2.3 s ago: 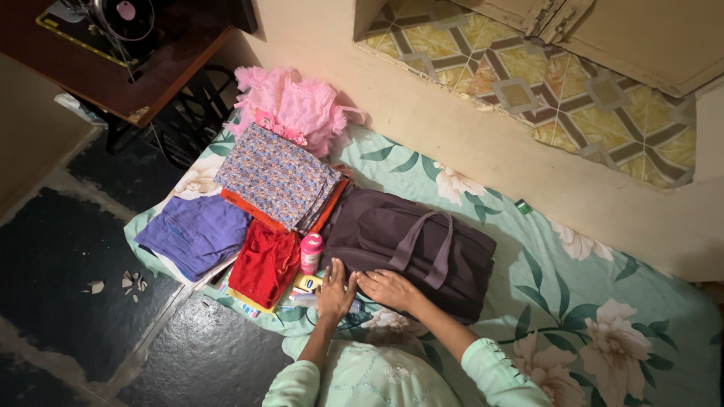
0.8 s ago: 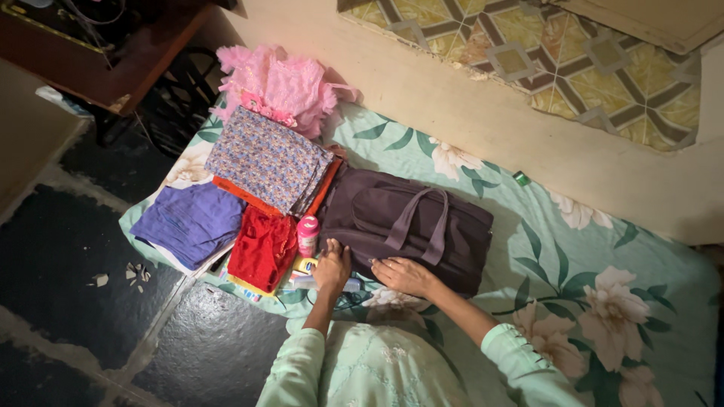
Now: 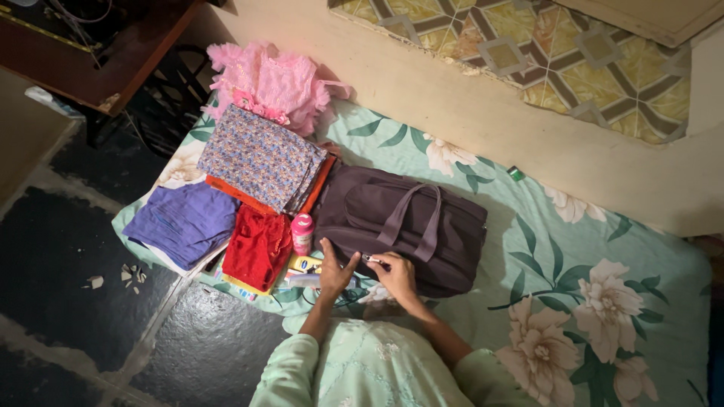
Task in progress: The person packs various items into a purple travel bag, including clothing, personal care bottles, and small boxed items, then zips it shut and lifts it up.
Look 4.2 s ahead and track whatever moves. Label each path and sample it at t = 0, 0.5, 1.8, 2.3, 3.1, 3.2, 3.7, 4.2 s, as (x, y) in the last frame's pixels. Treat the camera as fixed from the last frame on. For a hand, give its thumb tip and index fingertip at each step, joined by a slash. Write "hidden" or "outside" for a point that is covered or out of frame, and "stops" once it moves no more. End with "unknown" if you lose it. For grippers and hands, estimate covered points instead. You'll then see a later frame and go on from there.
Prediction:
right hand: (370, 263)/(374, 257) (372, 261)/(376, 258) (396, 270)/(399, 268) (401, 273)/(405, 270) (412, 276)/(414, 274) (413, 277)/(415, 274) (421, 281)/(423, 279) (425, 284)/(428, 283)

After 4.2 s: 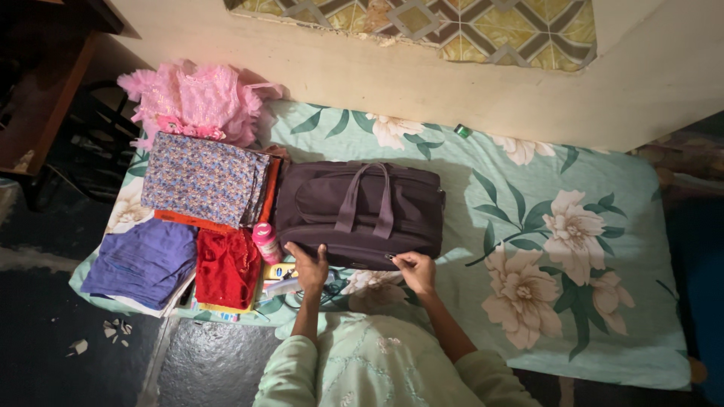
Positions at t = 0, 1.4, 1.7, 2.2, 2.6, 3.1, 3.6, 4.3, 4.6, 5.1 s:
right hand: (395, 259)/(398, 257) (405, 258)/(408, 255) (407, 257)/(410, 254) (409, 258)/(413, 255) (411, 258)/(416, 255) (415, 258)/(419, 255) (419, 257)/(422, 255) (427, 257)/(433, 256) (434, 259)/(438, 259) (438, 260)/(443, 259)

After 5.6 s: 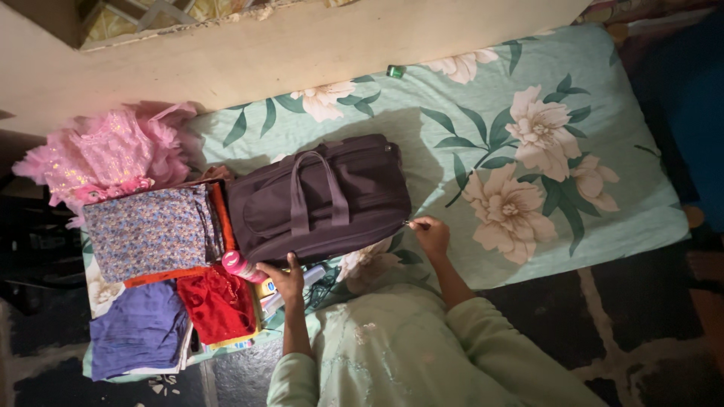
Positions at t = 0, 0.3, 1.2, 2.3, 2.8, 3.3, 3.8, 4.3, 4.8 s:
purple travel bag: (319, 200) (320, 200) (320, 202) (315, 206) (316, 205) (314, 209) (313, 214) (311, 220) (317, 219)
left hand: (293, 250)/(256, 261) (293, 250)/(256, 261) (292, 249)/(254, 258) (304, 235)/(293, 224) (305, 234)/(297, 224) (307, 234)/(300, 229) (319, 225)/(309, 223) (327, 238)/(322, 232) (323, 209)/(319, 201)
right hand: (411, 224)/(416, 220) (413, 223)/(418, 221) (411, 221)/(416, 219) (341, 146)/(348, 136) (336, 147)/(345, 143) (346, 147)/(349, 136) (353, 166)/(356, 162) (360, 184)/(360, 176) (360, 190)/(355, 183)

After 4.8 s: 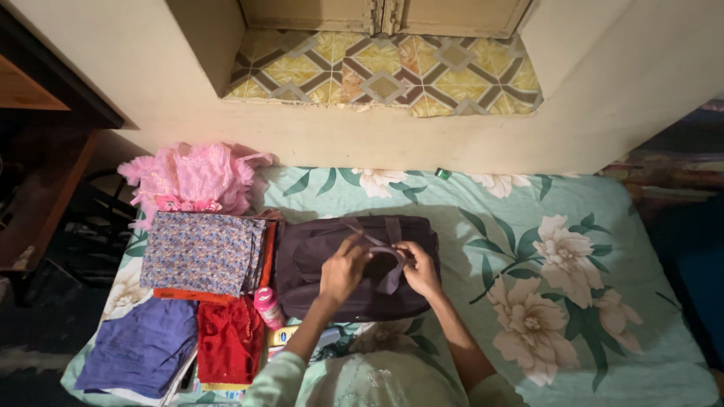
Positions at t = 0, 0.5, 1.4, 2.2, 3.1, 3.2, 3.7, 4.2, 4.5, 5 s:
purple travel bag: (358, 268) (360, 271) (357, 271) (377, 220) (452, 144) (462, 134) (495, 66) (488, 30) (479, 34) (478, 33)
left hand: (370, 256)/(368, 249) (373, 245)/(370, 237) (363, 227)/(363, 222) (394, 130)/(392, 123) outside outside (506, 120)/(504, 62) (467, 108)/(484, 62) (469, 109)/(481, 70) (469, 96)/(484, 75)
right hand: (398, 254)/(395, 246) (391, 261)/(395, 253) (398, 231)/(403, 223) (434, 150)/(441, 143) outside outside outside outside outside outside

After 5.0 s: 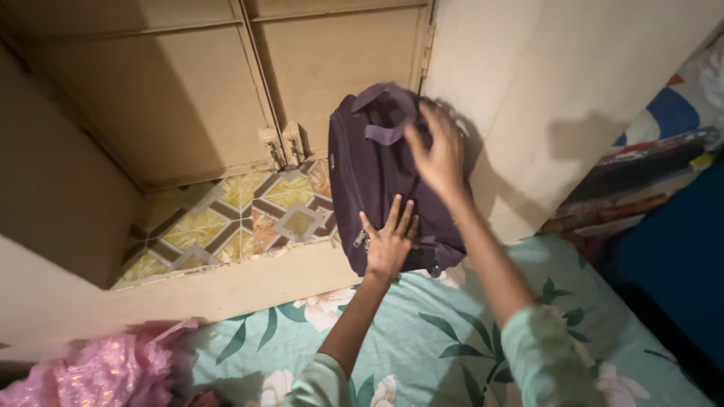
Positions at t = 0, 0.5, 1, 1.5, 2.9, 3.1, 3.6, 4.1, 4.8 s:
purple travel bag: (396, 181) (403, 181) (413, 181) (405, 187) stops
left hand: (408, 239)/(416, 215) (419, 237)/(421, 210) (432, 243)/(439, 219) (401, 351)/(410, 324) outside outside outside outside outside
right hand: (410, 129)/(424, 107) (434, 249)/(437, 224) (465, 245)/(452, 222) (468, 261)/(474, 229) outside outside outside outside outside

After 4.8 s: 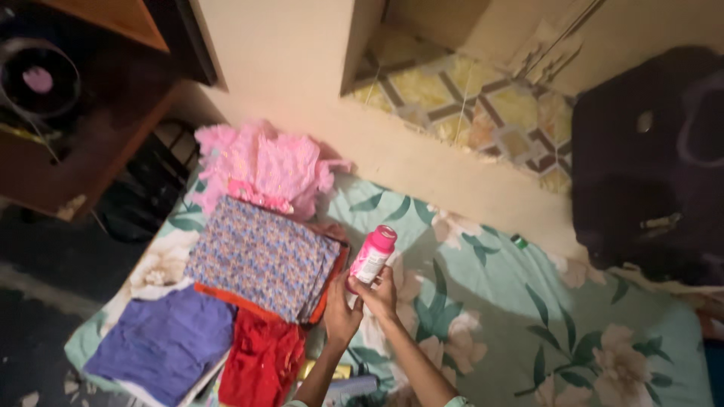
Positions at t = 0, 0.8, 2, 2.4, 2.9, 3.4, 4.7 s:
pink and white powder bottle: (371, 258) (385, 69) (365, 60) hidden hidden hidden hidden
yellow lotion bottle: (326, 370) (326, 370) (326, 370) (326, 370) (326, 370) (314, 371) (363, 336)
left hand: (360, 294)/(347, 269) (372, 99)/(363, 74) (367, 216)/(363, 194) (328, 335)/(329, 332) (296, 390)/(292, 371) (283, 405)/(283, 376) (333, 327)/(326, 322)
right hand: (353, 278)/(372, 264) (370, 91)/(387, 78) (369, 200)/(378, 182) (375, 295)/(379, 285) (347, 376)/(348, 367) (336, 392)/(339, 383) (375, 340)/(374, 332)

